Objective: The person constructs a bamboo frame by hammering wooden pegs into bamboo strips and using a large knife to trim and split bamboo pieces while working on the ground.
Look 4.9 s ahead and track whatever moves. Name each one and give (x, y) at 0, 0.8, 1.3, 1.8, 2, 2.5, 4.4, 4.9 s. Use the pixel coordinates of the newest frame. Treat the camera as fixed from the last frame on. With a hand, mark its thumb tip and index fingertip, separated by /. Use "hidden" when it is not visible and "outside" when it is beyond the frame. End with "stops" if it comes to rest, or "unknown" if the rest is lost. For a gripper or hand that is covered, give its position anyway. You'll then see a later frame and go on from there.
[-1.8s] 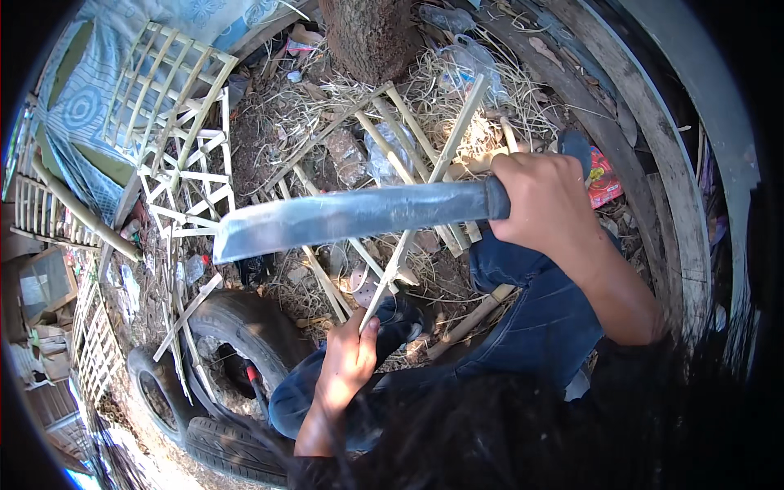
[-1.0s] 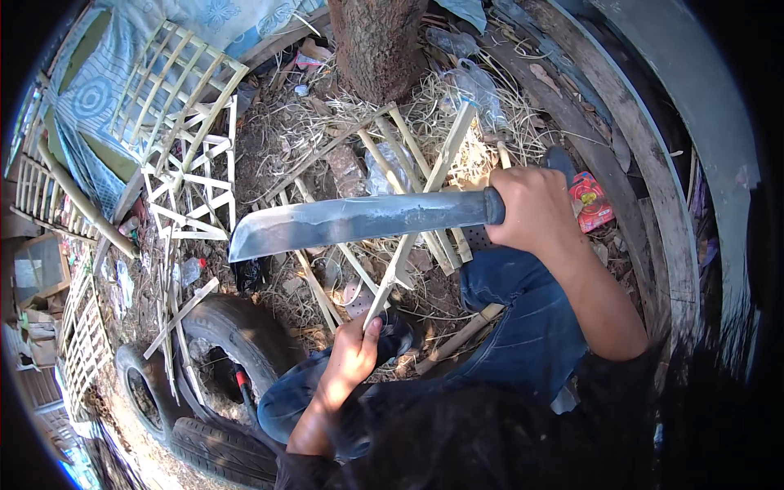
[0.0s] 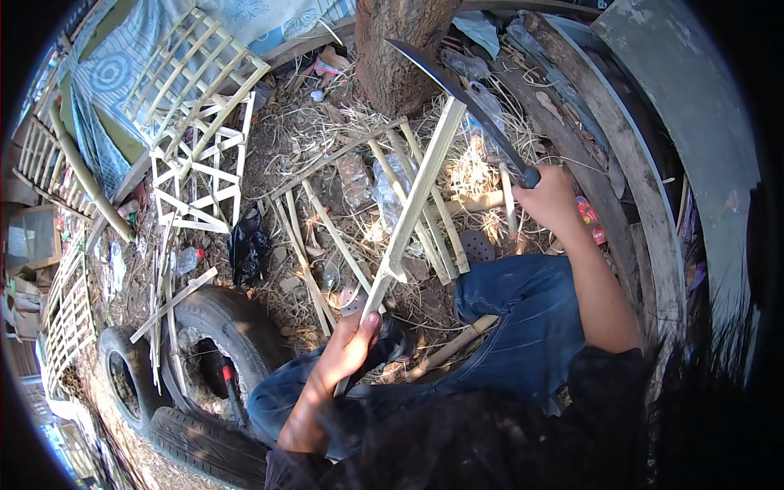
large machete with dark handle: (475, 110) (356, 255) (372, 236) (573, 72) (489, 75) (445, 82) (508, 78) (494, 89)
flat green bamboo strip: (409, 216) (425, 217) (427, 214) (404, 209) (420, 211) (395, 207) (410, 226) (439, 214)
left hand: (373, 315)/(374, 338) (382, 316)/(367, 300) (380, 315)/(367, 296) (360, 307)/(353, 306) (370, 303)/(358, 307) (375, 304)/(373, 307) (361, 308)/(361, 313) (400, 280)/(416, 302)
right hand: (516, 190)/(528, 191) (465, 260)/(470, 240) (480, 232)/(488, 210) (566, 154)/(574, 161) (537, 172)/(547, 175) (503, 195)/(514, 192) (543, 177)/(553, 184) (537, 186)/(546, 189)

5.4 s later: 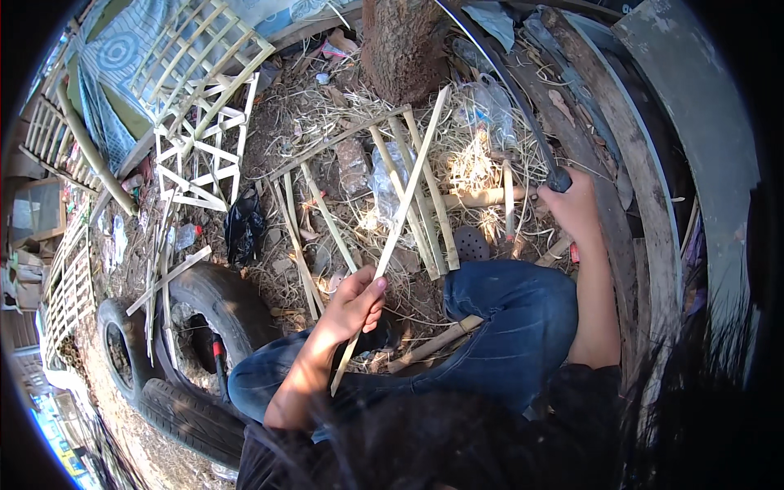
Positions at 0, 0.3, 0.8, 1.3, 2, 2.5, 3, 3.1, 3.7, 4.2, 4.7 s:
large machete with dark handle: (514, 93) (540, 128) hidden hidden hidden hidden hidden hidden hidden hidden hidden
flat green bamboo strip: (392, 239) (320, 243) (340, 244) (345, 252) (355, 245) (372, 245) (421, 210) (432, 212) (452, 190) (465, 190) (427, 233)
left hand: (381, 277)/(382, 290) (336, 273)/(332, 278) (346, 266)/(357, 272) (359, 267)/(361, 266) (372, 268)/(370, 270) (387, 273)/(387, 268) (435, 246)/(428, 246) (442, 246)/(429, 246) (450, 250)/(434, 232) (417, 231)/(404, 232) (418, 250)/(385, 236)
right hand: (545, 188)/(552, 190) (546, 198)/(550, 205) (561, 246)/(564, 252) (567, 263)/(570, 266) (566, 272)/(569, 270) (570, 254)/(572, 246) (441, 232)/(450, 202) (438, 227)/(444, 204) (445, 215)/(448, 203) (468, 206)/(480, 204) (445, 241)/(442, 215)

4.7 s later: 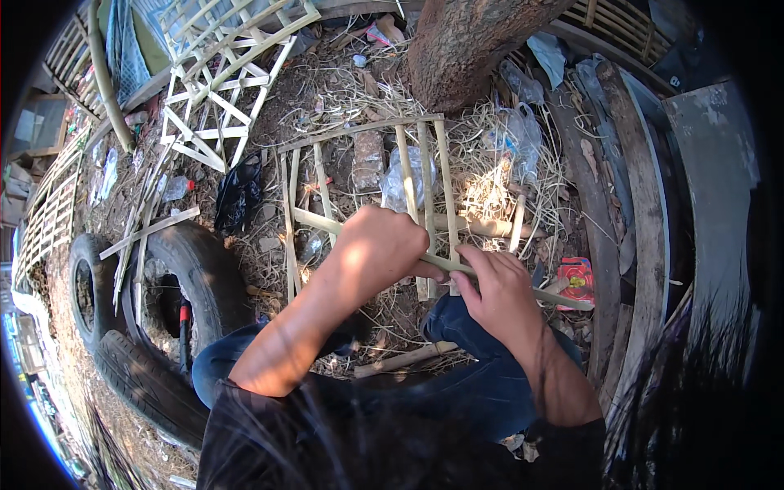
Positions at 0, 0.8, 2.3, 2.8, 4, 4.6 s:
flat green bamboo strip: (443, 263) (505, 182) (551, 203) (553, 220) (544, 240) (544, 240)
partly built bamboo frame with one crossbar: (368, 208) (368, 208) (373, 224) (357, 234) (367, 234) (369, 232)
left hand: (429, 278)/(397, 254) (358, 162)/(338, 148) (348, 169)/(349, 151) (226, 164)/(228, 132) (279, 284)/(270, 264) (285, 286)/(278, 269)
right hand: (459, 276)/(464, 250) (533, 218)/(533, 216) (561, 256)/(559, 249) (563, 251)/(569, 246) (450, 296)/(448, 269) (448, 293)/(455, 267)

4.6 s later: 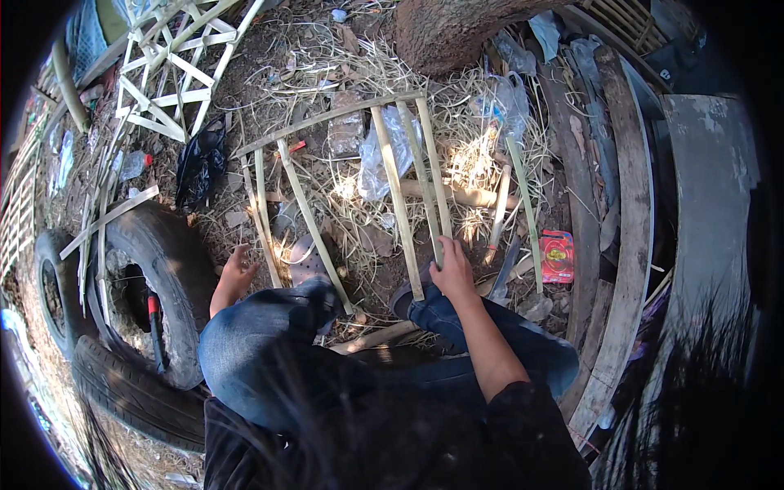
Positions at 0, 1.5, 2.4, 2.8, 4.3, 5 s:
partly built bamboo frame with one crossbar: (349, 202) (365, 195) (363, 191) (350, 191) stops
hammer with pale handle: (500, 212) (500, 212) (500, 212) (495, 191) stops
left hand: (258, 265)/(248, 246) (247, 272)/(241, 264) (245, 284)/(240, 277) (252, 293)/(247, 286) (198, 173)/(194, 180) (318, 114)/(317, 109)
right hand: (434, 265)/(441, 238) (440, 248)/(445, 243) (458, 252)/(462, 242) (492, 229)/(497, 226) (498, 213)/(502, 221) (490, 210)/(492, 219)

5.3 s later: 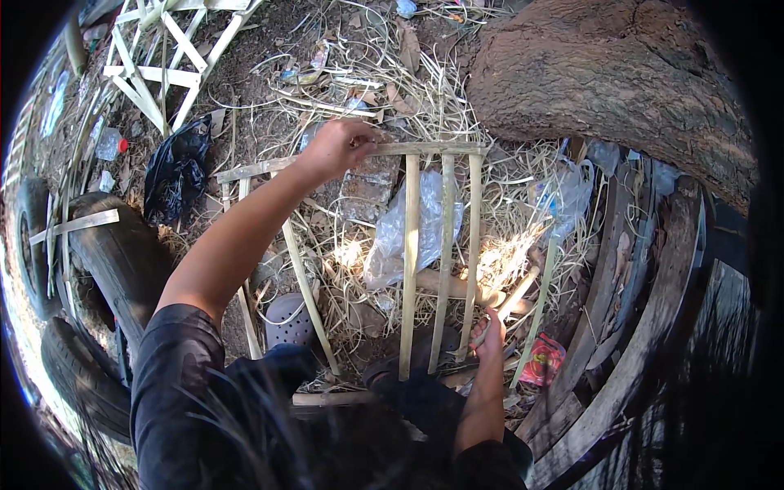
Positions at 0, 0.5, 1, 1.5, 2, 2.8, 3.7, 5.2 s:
hammer with pale handle: (514, 298) (516, 296) (518, 294) (519, 295) (519, 294) (520, 294) (518, 294) (498, 218)
right hand: (489, 308)/(486, 318) (488, 310)/(485, 316) (491, 306)/(486, 313) (491, 306)/(486, 312) (491, 307)/(486, 315) (491, 305)/(489, 319) (490, 305)/(489, 312) (480, 274)/(478, 281)

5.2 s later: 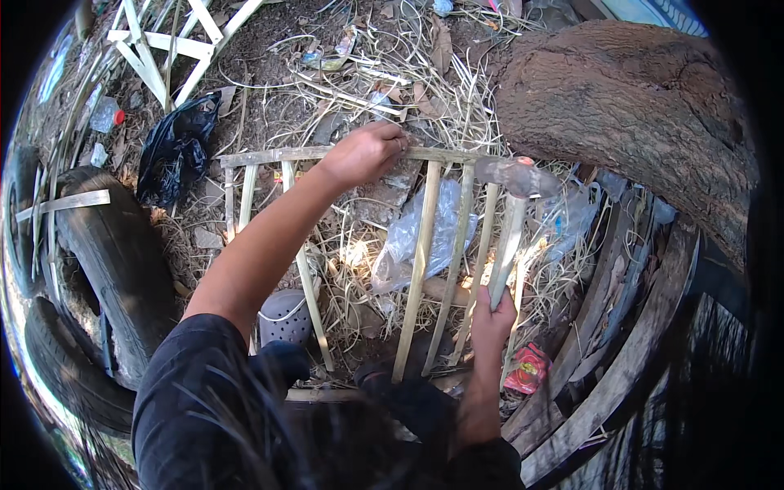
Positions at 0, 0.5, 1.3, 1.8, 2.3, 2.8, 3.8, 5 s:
hammer with pale handle: (510, 233) (463, 201) (457, 206) (462, 200) (459, 199) (472, 195) (465, 194) (472, 186)
left hand: (400, 154)/(403, 146) (400, 156)/(402, 147) (399, 154)/(400, 147) (399, 157)/(399, 149) (401, 156)/(400, 150) (399, 158)/(401, 150) (402, 158)/(400, 152) (387, 165)/(350, 161)
right hand: (486, 287)/(483, 293) (462, 264)/(469, 267) (462, 265)/(471, 271) (468, 261)/(478, 266) (468, 259)/(479, 262) (471, 255)/(480, 261) stops

